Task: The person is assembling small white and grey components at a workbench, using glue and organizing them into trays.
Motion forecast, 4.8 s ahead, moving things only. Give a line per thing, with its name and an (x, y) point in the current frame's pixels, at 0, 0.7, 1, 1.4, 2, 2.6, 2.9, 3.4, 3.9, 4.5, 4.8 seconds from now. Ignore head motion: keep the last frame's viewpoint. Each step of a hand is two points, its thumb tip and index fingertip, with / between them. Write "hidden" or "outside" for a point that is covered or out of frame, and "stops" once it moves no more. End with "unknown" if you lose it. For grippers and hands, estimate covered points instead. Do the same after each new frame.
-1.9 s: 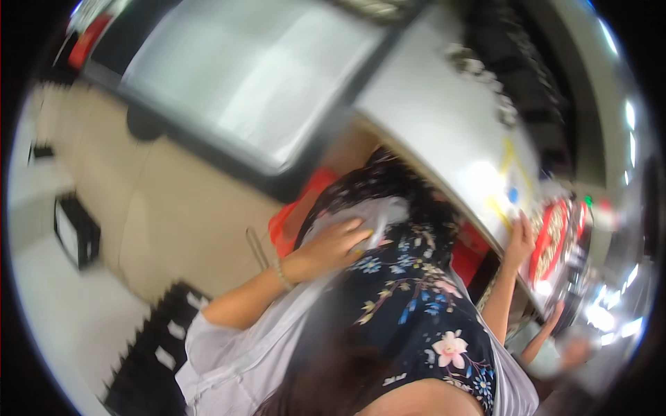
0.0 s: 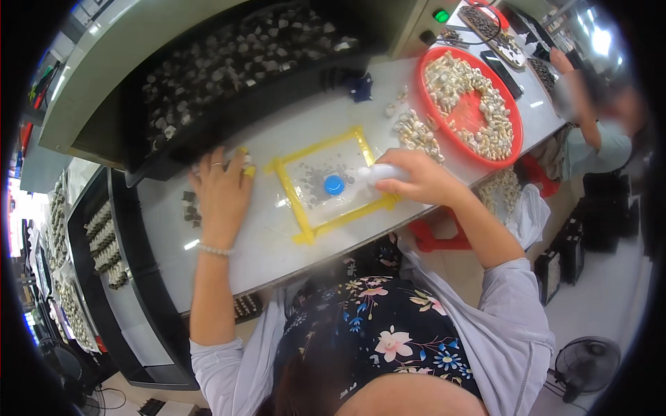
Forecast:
translucent white glue bottle: (383, 174) (378, 178) (378, 178) (392, 103) (386, 70) (383, 76) stops
grey and white figurine base: hidden hidden hidden hidden hidden hidden (251, 238) (303, 227) (317, 219) stops
white and gold figurine top: hidden hidden hidden hidden hidden (387, 107) (365, 174) (338, 185) (336, 184) (328, 207) (328, 212)
left hand: (245, 174)/(236, 154) (231, 189)/(207, 174) (237, 190)/(216, 176) (246, 206)/(229, 191) (237, 200)/(225, 183) (262, 237)/(252, 221) (260, 244)/(254, 227) (303, 233)/(299, 213) (318, 232)/(311, 212) (317, 231)/(311, 212) (319, 231)/(315, 215)
right hand: (383, 180)/(380, 160) (380, 191)/(381, 172) (379, 190)/(382, 172) (388, 124)/(389, 107) (387, 83)/(396, 64) (394, 112)/(387, 103) (376, 172)/(366, 162) (353, 187)/(342, 180) (351, 186)/(339, 179) (344, 213)/(328, 199) (340, 220)/(324, 205)

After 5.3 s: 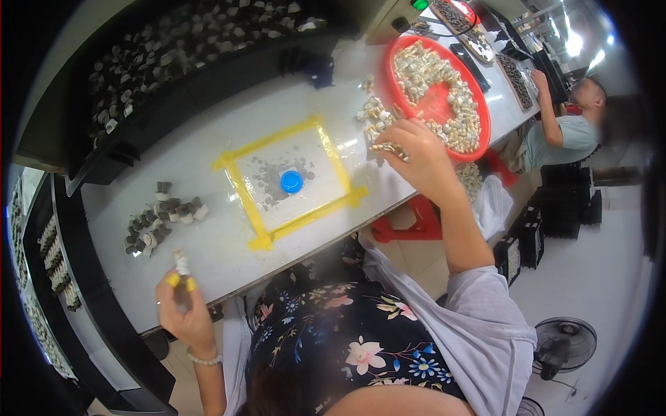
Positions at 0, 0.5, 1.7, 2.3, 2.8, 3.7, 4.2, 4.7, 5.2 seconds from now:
grey and white figurine base: (183, 279) hidden (170, 279) stops
grey and white figurine base: hidden (203, 213) (264, 230) (277, 221) (278, 225) (285, 229) (219, 261) (182, 279) (182, 279)
white and gold figurine top: (379, 148) (348, 169) (296, 182) (296, 193) (288, 215) (295, 222) (222, 246) (175, 260) (178, 260)
white and gold figurine top: hidden hidden hidden hidden hidden hidden hidden (357, 156) (349, 168)
left hand: (187, 285)/(178, 275) (206, 236)/(193, 216) (270, 245)/(255, 220) (276, 236)/(266, 217) (276, 239)/(269, 220) (282, 245)/(276, 229) (228, 274)/(221, 271) (192, 271)/(176, 263) (196, 233)/(188, 209)
right hand: (385, 153)/(382, 142) (358, 172)/(345, 160) (314, 186)/(300, 176) (314, 198)/(296, 183) (309, 219)/(289, 204) (308, 228)/(290, 216) (415, 159)/(420, 146) (368, 165)/(360, 154) (361, 185)/(353, 171)

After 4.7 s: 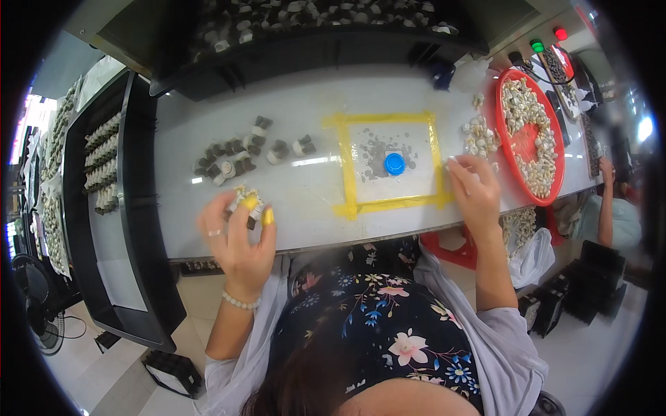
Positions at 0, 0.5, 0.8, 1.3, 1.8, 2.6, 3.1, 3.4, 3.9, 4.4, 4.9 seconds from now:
grey and white figurine base: (277, 152) (279, 162) (352, 198) (367, 198) (372, 196) (374, 195) (368, 201) (289, 223) (282, 220) (275, 217) (268, 213)
white and gold figurine top: (452, 162) (442, 171) (447, 176) (398, 163) (401, 163) (387, 189) (382, 198) (291, 209) (285, 205) (279, 200) (272, 195)
grey and white figurine base: (303, 146) (303, 146) (303, 146) (303, 146) (303, 146) (303, 146) (303, 146) (303, 146) (303, 146) (330, 179) (345, 206)
white and gold figurine top: hidden hidden hidden hidden hidden hidden hidden hidden (438, 164) (432, 169) (395, 161)
left hand: (260, 213)/(250, 199) (279, 178)/(281, 151) (350, 212)/(350, 184) (365, 212)/(361, 186) (367, 209)/(361, 186) (367, 208)/(364, 189) (358, 215)/(359, 195) (284, 237)/(287, 229) (296, 185)/(287, 161) (327, 196)/(325, 173) (352, 216)/(349, 184)
right hand: (458, 175)/(455, 162) (446, 190)/(445, 175) (448, 196)/(447, 178) (404, 174)/(402, 160) (406, 172)/(403, 158) (390, 201)/(388, 183) (409, 195)/(407, 177) (488, 164)/(492, 156) (451, 172)/(449, 160) (436, 177)/(436, 162) (407, 173)/(399, 160)

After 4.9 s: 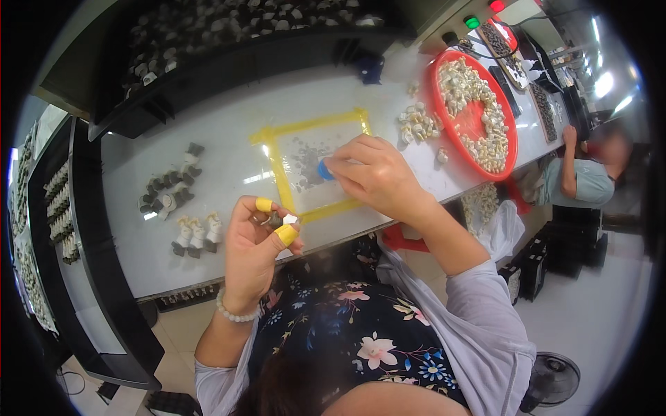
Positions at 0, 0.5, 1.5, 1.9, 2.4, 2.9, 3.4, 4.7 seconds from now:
grey and white figurine base: (283, 222) (309, 208) (298, 233) (224, 239) stops
white and gold figurine top: (330, 165) (336, 175) (311, 222) (226, 221) stops
grey and white figurine base: hidden hidden hidden hidden (188, 170) (215, 185) (313, 223) (300, 212)
white and gold figurine top: (442, 156) (442, 156) (442, 156) (440, 156) (370, 164) (373, 167) (372, 178) (334, 168)
left hand: (291, 230)/(284, 198) (301, 219)/(299, 192) (294, 241)/(285, 227) (231, 253)/(225, 248) (192, 175)/(179, 162) (219, 200)/(215, 167) (313, 232)/(321, 203) (286, 219)/(296, 199)
right hand: (345, 176)/(333, 164) (346, 181)/(335, 163) (365, 197)/(361, 177) (440, 161)/(443, 150) (388, 173)/(379, 164) (384, 178)/(370, 161) (379, 184)/(378, 172) (342, 177)/(334, 160)

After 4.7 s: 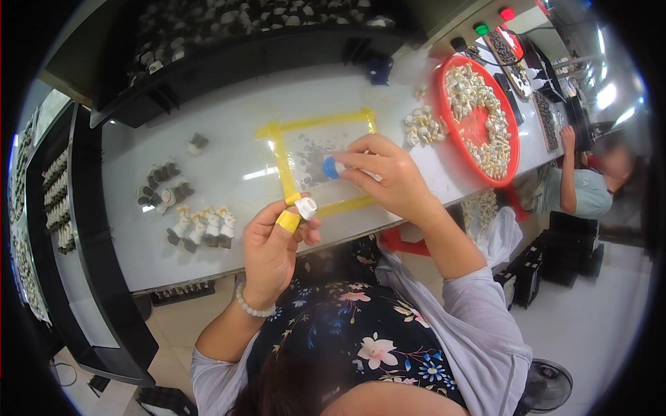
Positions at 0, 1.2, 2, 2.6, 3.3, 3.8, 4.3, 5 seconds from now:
grey and white figurine base: (175, 234) (175, 234) (186, 234) (194, 234) (187, 232) (190, 234) hidden hidden
grey and white figurine base: (210, 236) (210, 236) (210, 236) (210, 236) (210, 236) (210, 236) (204, 236) (196, 236)
grey and white figurine base: (304, 209) (311, 213) (246, 239) stops
white and gold figurine top: (339, 166) (321, 206) (249, 219) stops
left hand: (288, 216)/(299, 196) (307, 217)/(312, 199) (208, 261)/(181, 239) (204, 243)/(186, 226) (218, 255)/(181, 228) (213, 237)/(187, 215) (219, 235)/(194, 210) (221, 231)/(194, 210)
right hand: (346, 176)/(339, 158) (332, 215)/(321, 195) (385, 194)/(383, 169) (389, 188)/(385, 166) (388, 189)/(385, 165) (385, 190)/(382, 166) (389, 184)/(386, 162) (389, 182)/(386, 161)

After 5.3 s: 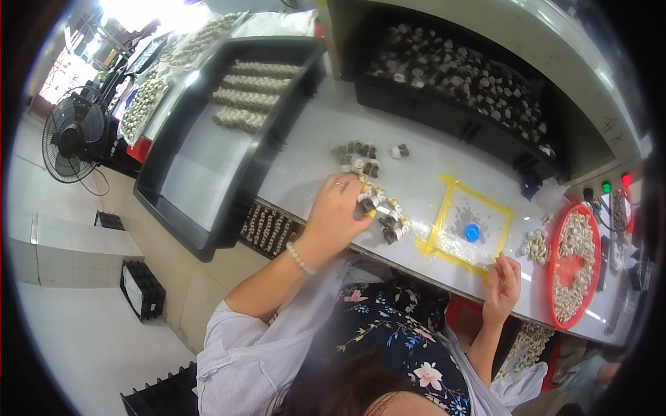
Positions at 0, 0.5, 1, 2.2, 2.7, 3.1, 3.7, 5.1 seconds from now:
grey and white figurine base: hidden hidden (343, 189) (179, 124) hidden hidden hidden hidden
white and gold figurine top: hidden (363, 183) (360, 180) (183, 115) hidden hidden hidden hidden
grey and white figurine base: hidden hidden (366, 200) (184, 124) hidden hidden hidden hidden
white and gold figurine top: hidden hidden (375, 189) (189, 115) hidden hidden hidden hidden
grey and white figurine base: (362, 209) (374, 207) (368, 210) (191, 124) hidden hidden hidden hidden
white and gold figurine top: (376, 196) (384, 196) (379, 200) (195, 114) hidden hidden hidden hidden
grey and white figurine base: (388, 219) (388, 219) (388, 219) (388, 219) (388, 219) (388, 219) (388, 219) (300, 98)
white and gold figurine top: (395, 208) (395, 208) (395, 208) (395, 208) (395, 208) (395, 208) (395, 208) (315, 90)
left hand: (367, 215)/(362, 189) (362, 219)/(360, 192) (353, 222)/(350, 200) (195, 131)/(179, 119) (212, 113)/(201, 111) (214, 111)/(204, 109) (200, 102)/(199, 101) (299, 122)/(295, 111)

